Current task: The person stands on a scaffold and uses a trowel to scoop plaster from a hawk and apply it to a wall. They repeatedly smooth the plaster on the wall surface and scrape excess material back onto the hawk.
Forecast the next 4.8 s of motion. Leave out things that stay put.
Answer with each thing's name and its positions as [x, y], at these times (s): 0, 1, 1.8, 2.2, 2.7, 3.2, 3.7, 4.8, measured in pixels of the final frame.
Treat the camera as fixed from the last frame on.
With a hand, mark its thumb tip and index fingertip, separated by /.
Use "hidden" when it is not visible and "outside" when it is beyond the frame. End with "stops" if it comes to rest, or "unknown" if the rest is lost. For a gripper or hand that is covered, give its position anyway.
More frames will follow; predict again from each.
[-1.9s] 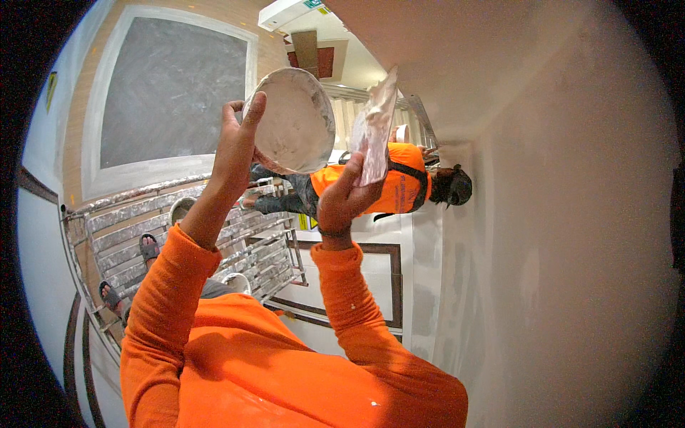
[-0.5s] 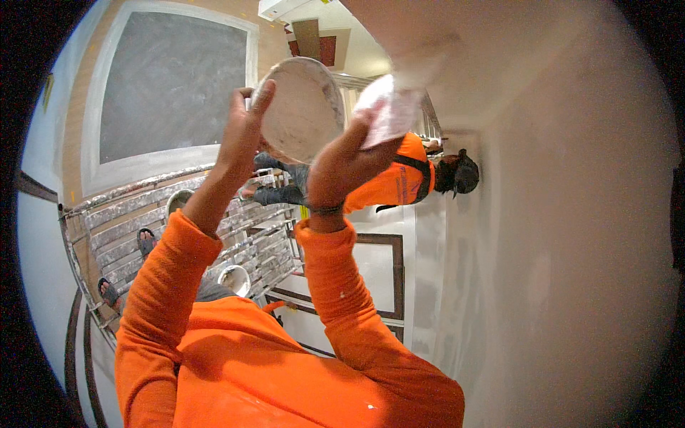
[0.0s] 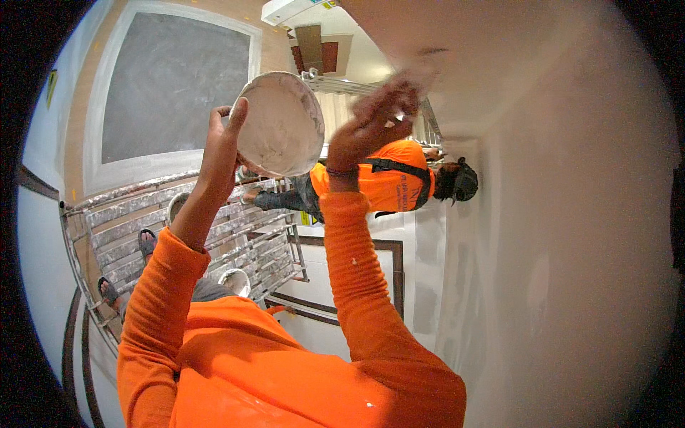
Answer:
round plaster bowl: [278, 124] [203, 148] [188, 160] [162, 166] [177, 152] [155, 159] [147, 145] [114, 136]
flat plastering trowel blade: [396, 92] [385, 90] [350, 66] [357, 35] [393, 87] outside [254, 62] [166, 2]
left hand: [240, 98]/[238, 109] [150, 137]/[166, 136] [133, 154]/[150, 149] [111, 169]/[127, 159] [120, 145]/[141, 141] [99, 158]/[123, 150] [89, 142]/[117, 136] [57, 148]/[86, 139]
right hand: [370, 110]/[398, 91] [345, 104]/[379, 79] [308, 75]/[373, 67] [313, 68]/[335, 37] [376, 84]/[414, 88] [222, 28]/outside [229, 107]/[259, 70] [164, 50]/[160, 10]

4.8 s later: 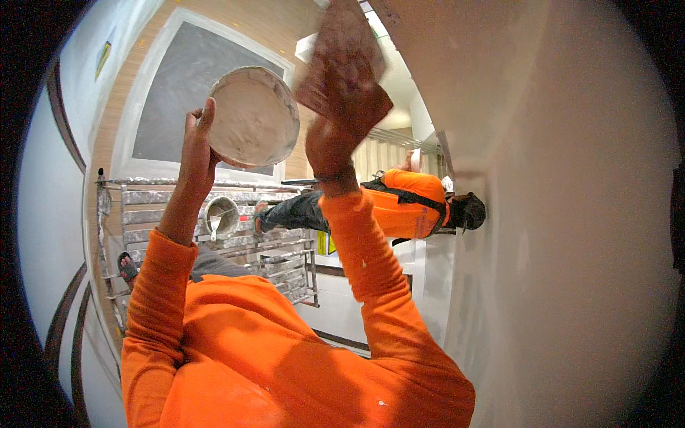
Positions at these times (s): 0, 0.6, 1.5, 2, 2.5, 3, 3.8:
round plaster bowl: [253, 117] [233, 123] [232, 121] [232, 112] [223, 119] [224, 122] [228, 128]
flat plastering trowel blade: [342, 59] [307, 50] [362, 49] [353, 9] [427, 90] [387, 57] [377, 66]
left hand: [208, 100]/[213, 108] [191, 111]/[198, 117] [185, 108]/[193, 113] [182, 100]/[192, 106] [174, 109]/[183, 114] [178, 111]/[186, 116] [182, 124]/[187, 122]
right hand: [333, 85]/[342, 64] [297, 64]/[314, 18] [346, 48]/[397, 26] [337, 56]/[329, 17] [406, 89]/[443, 89] [356, 83]/[368, 57] [370, 65]/[415, 60]

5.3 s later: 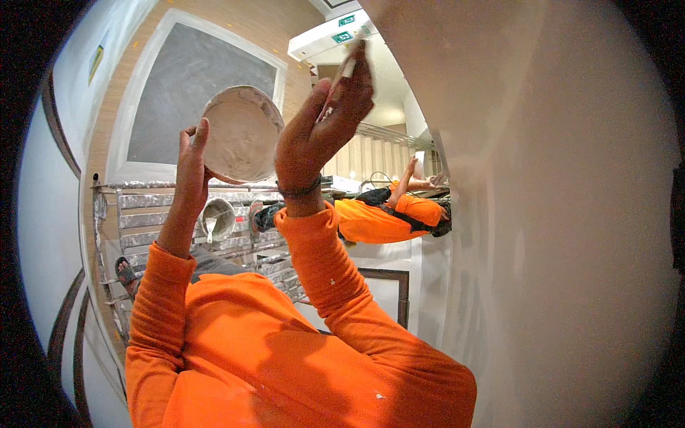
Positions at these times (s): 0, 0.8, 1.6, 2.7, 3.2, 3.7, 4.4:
round plaster bowl: [242, 135] [235, 131] [233, 131] [226, 133] [232, 138] [252, 138] [274, 132]
flat plastering trowel blade: [345, 75] [430, 125] [322, 52] [326, 72] [360, 53] [434, 151] [441, 154]
left hand: [201, 121]/[204, 126] [193, 118]/[199, 124] [191, 118]/[197, 124] [184, 122]/[190, 126] [194, 126]/[200, 132] [217, 126]/[219, 132] [247, 116]/[244, 123]
right hand: [330, 82]/[365, 55] [411, 121]/[435, 125] [314, 96]/[317, 70] [331, 108]/[342, 81] [355, 64]/[392, 45] [422, 155]/[438, 148] [430, 156]/[432, 154]

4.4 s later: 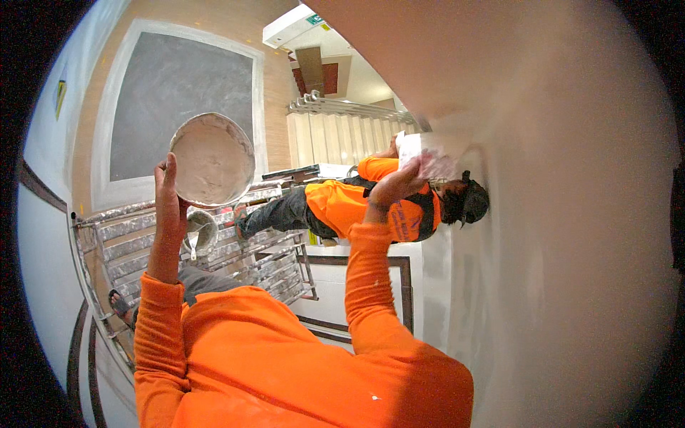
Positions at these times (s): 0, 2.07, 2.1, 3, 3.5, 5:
round plaster bowl: [211, 160] [199, 179] [200, 178] [202, 177] [189, 186] [179, 177]
flat plastering trowel blade: [430, 154] [422, 147] [428, 146] [431, 128] [408, 134] [402, 159]
left hand: [170, 154]/[178, 156] [154, 178]/[165, 175] [154, 177]/[164, 174] [154, 174]/[165, 171] [147, 186]/[158, 182] [131, 179]/[143, 174]
right hand: [416, 158]/[419, 154] [410, 152]/[427, 135] [415, 149]/[434, 132] [425, 131]/[427, 128] [389, 141]/[414, 125] [375, 162]/[395, 150]

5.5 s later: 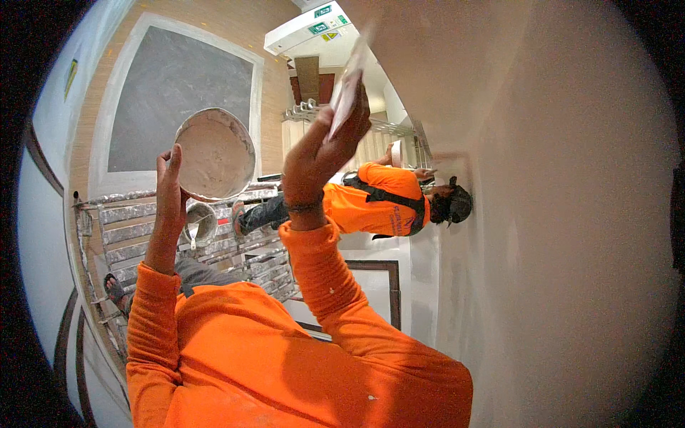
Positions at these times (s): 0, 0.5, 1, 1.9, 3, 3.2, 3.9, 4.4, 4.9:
round plaster bowl: [214, 154] [214, 155] [200, 158] [184, 162] [172, 159] [175, 153] [175, 153] [201, 153] [200, 156]
flat plastering trowel blade: [349, 86] [333, 100] [359, 88] [397, 127] [411, 106] [334, 42] [411, 148] [408, 160] [394, 127]
left hand: [176, 148]/[181, 150] [174, 148]/[179, 149] [158, 153]/[166, 154] [142, 156]/[151, 157] [129, 155]/[141, 155] [129, 150]/[140, 151] [134, 155]/[139, 152] [162, 151]/[167, 152] [164, 155]/[168, 155]
right hand: [333, 110]/[368, 84] [336, 124]/[349, 110] [351, 74]/[397, 70] [377, 130]/[406, 130] [390, 106]/[423, 105] [287, 58]/[335, 33] [406, 152]/[422, 138] [396, 160]/[408, 154] [385, 146]/[401, 137]

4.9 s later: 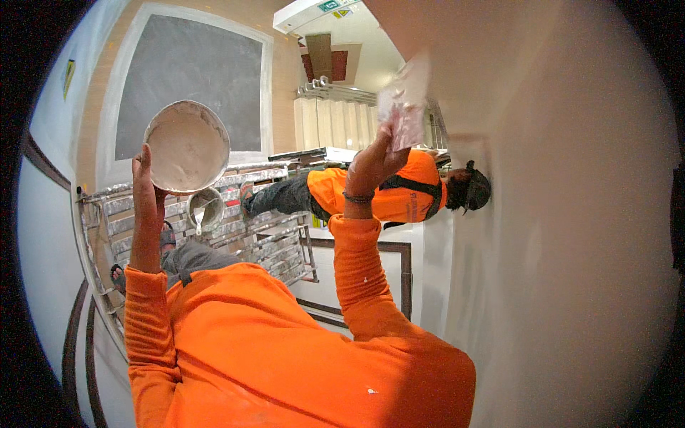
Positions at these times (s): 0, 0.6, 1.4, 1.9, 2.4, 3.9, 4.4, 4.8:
round plaster bowl: [186, 147] [180, 152] [170, 153] [168, 150] [143, 203] [162, 230] [145, 252] [139, 219]
flat plastering trowel blade: [405, 104] [394, 127] [418, 118] [432, 129] [180, 173] [251, 165] [203, 211] [198, 217]
left hand: [146, 151]/[154, 148] [137, 156]/[147, 157] [128, 158]/[138, 155] [126, 154]/[137, 153] [106, 212]/[113, 204] [143, 210]/[148, 210] [126, 235]/[134, 235] [125, 214]/[134, 209]
right hand: [394, 126]/[413, 116] [372, 132]/[391, 122] [399, 123]/[422, 111] [412, 130]/[422, 128] [197, 206]/[189, 174] [230, 196]/[237, 177] [205, 235]/[199, 215] [206, 237]/[196, 220]

